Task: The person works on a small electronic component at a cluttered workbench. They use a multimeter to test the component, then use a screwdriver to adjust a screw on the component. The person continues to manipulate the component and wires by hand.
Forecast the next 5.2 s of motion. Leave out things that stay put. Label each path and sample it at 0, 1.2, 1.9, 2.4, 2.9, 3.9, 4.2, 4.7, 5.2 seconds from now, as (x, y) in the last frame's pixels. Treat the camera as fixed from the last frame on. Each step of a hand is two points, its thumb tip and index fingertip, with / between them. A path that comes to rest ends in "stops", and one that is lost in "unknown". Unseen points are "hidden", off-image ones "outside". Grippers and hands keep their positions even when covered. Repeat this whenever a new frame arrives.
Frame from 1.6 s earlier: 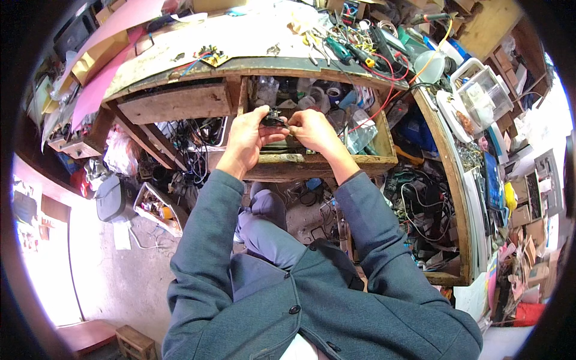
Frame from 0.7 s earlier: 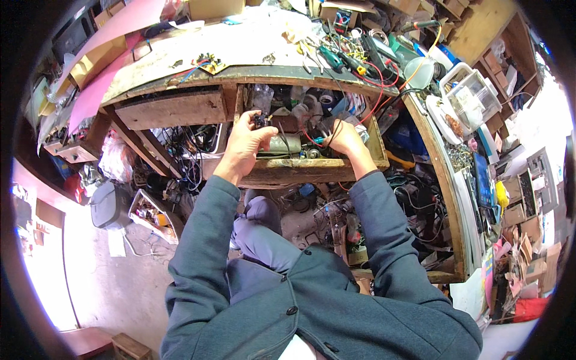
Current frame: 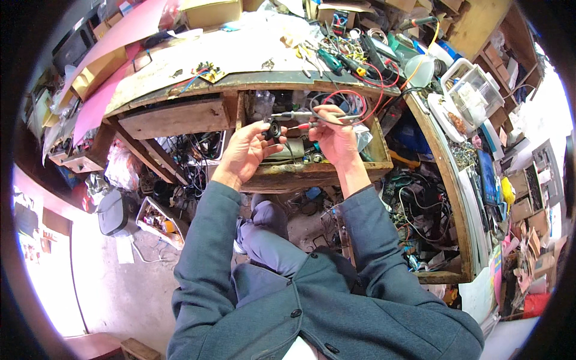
right hand: (324, 111)/(319, 107) (318, 113)/(315, 116) (313, 115)/(311, 116) (317, 114)/(313, 115) (315, 115)/(312, 117) (316, 115)/(313, 117) (313, 118)/(310, 119) (320, 116)/(318, 115) (322, 115)/(320, 114)

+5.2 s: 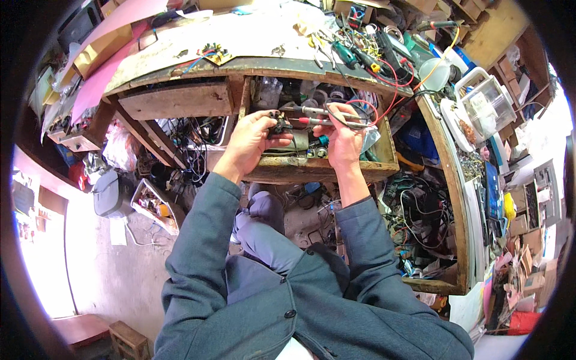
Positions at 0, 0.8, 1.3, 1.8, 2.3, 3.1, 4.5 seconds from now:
pair of red and black multimeter probes: (322, 117) (319, 117) (320, 117) (320, 117) (322, 116) (321, 116) (336, 118)
left hand: (273, 119)/(283, 115) (276, 118)/(283, 115) (277, 118)/(282, 115) (277, 118)/(282, 114) (280, 123)/(280, 108) (284, 125)/(282, 111) (272, 120)/(279, 112)
right hand: (331, 108)/(329, 107) (327, 106)/(323, 106) (327, 107)/(324, 106) (328, 106)/(325, 106) (330, 107)/(327, 106) (330, 107)/(328, 106) (346, 105)/(329, 109)

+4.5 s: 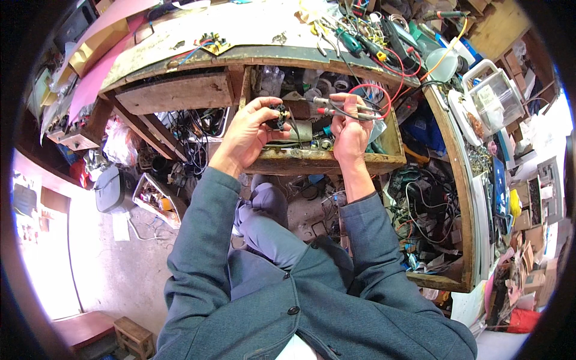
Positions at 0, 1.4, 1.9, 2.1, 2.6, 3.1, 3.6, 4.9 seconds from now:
pair of red and black multimeter probes: (342, 109) (323, 111) (323, 112) (321, 113) (322, 113) (319, 113) (319, 113) (328, 111)
left hand: (275, 111)/(282, 103) (266, 103)/(282, 111) (268, 104)/(282, 112) (267, 105)/(281, 112) (268, 105)/(284, 113) (267, 101)/(282, 114) (267, 100)/(276, 114) (270, 104)/(279, 106)
right hand: (353, 95)/(335, 99) (329, 100)/(323, 99) (327, 101)/(321, 102) (325, 103)/(320, 104) (325, 103)/(320, 105) (323, 104)/(317, 104) (323, 104)/(317, 104) (337, 98)/(331, 102)

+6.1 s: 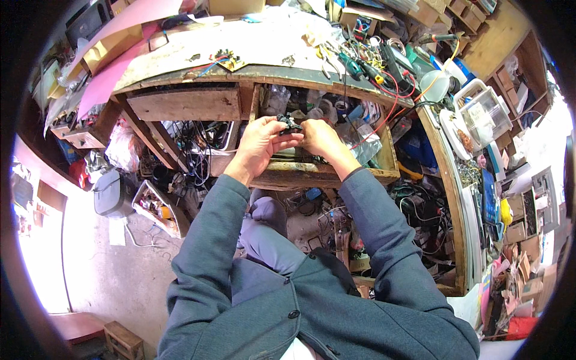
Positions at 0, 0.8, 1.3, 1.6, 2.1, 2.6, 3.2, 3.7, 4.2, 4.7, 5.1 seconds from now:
short thin black wire: hidden (301, 129) (300, 130) (300, 131) (299, 132) (302, 137) (302, 136) (300, 127) (300, 127) (313, 129) (301, 128)
right hand: (298, 140)/(306, 136) (305, 127)/(303, 123) (305, 130)/(301, 125) (303, 129)/(299, 125) (301, 130)/(298, 128) (298, 130)/(295, 129) (300, 130)/(297, 130) (304, 128)/(301, 129) (305, 128)/(302, 127) (314, 122)/(312, 122) (304, 125)/(303, 125)

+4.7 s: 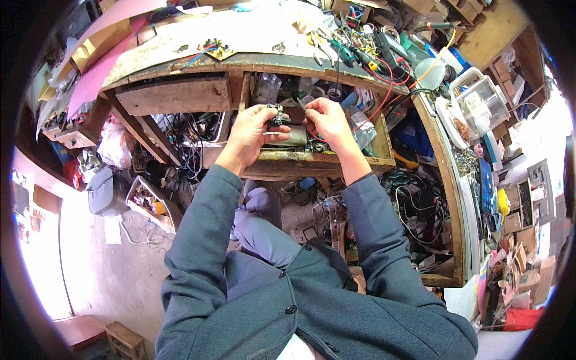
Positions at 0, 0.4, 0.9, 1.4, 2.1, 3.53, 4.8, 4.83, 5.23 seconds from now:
short thin black wire: (306, 117) (293, 117) (289, 124) hidden hidden hidden hidden hidden hidden
left hand: (274, 109)/(281, 111) (273, 110)/(278, 111) (273, 112)/(277, 112) (284, 122)/(280, 108) (272, 110)/(275, 108) (269, 97)/(286, 116) stops
right hand: (306, 110)/(305, 110) (296, 113)/(295, 113) (298, 116)/(299, 117) (333, 134)/(341, 127) (329, 102)/(322, 99) (315, 104)/(313, 105) stops

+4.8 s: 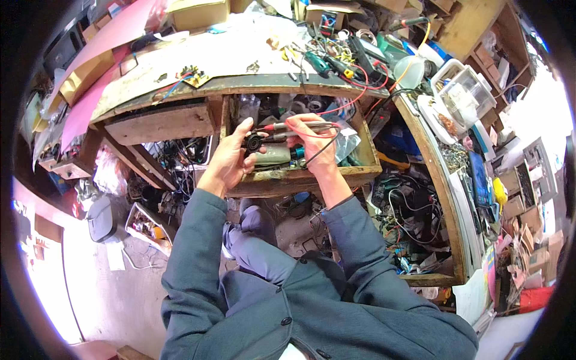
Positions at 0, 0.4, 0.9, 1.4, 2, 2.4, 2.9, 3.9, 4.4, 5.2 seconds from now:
small black electronic component: (252, 143) (253, 142) (253, 143) (252, 144) (251, 144) (252, 144) (250, 138) (253, 139) (254, 139) (246, 132)
pair of red and black multimeter probes: (292, 130) (292, 131) (293, 130) (294, 131) (293, 131) (292, 131) (311, 125) hidden hidden hidden
left hand: (248, 118)/(265, 135) (250, 119)/(266, 135) (249, 119)/(264, 137) (250, 122)/(265, 137) (250, 121)/(264, 137) (249, 119)/(264, 136) (246, 123)/(256, 127) (254, 130)/(252, 125) (252, 136)/(254, 128) (250, 136)/(246, 122)
right hand: (292, 120)/(292, 120) (293, 120)/(293, 120) (294, 119)/(293, 119) (296, 118)/(293, 120) (294, 119)/(292, 121) (292, 120)/(291, 121) (311, 112)/(308, 118) (306, 132)/(307, 129) (291, 145)/(291, 142) (305, 142)/(305, 138)

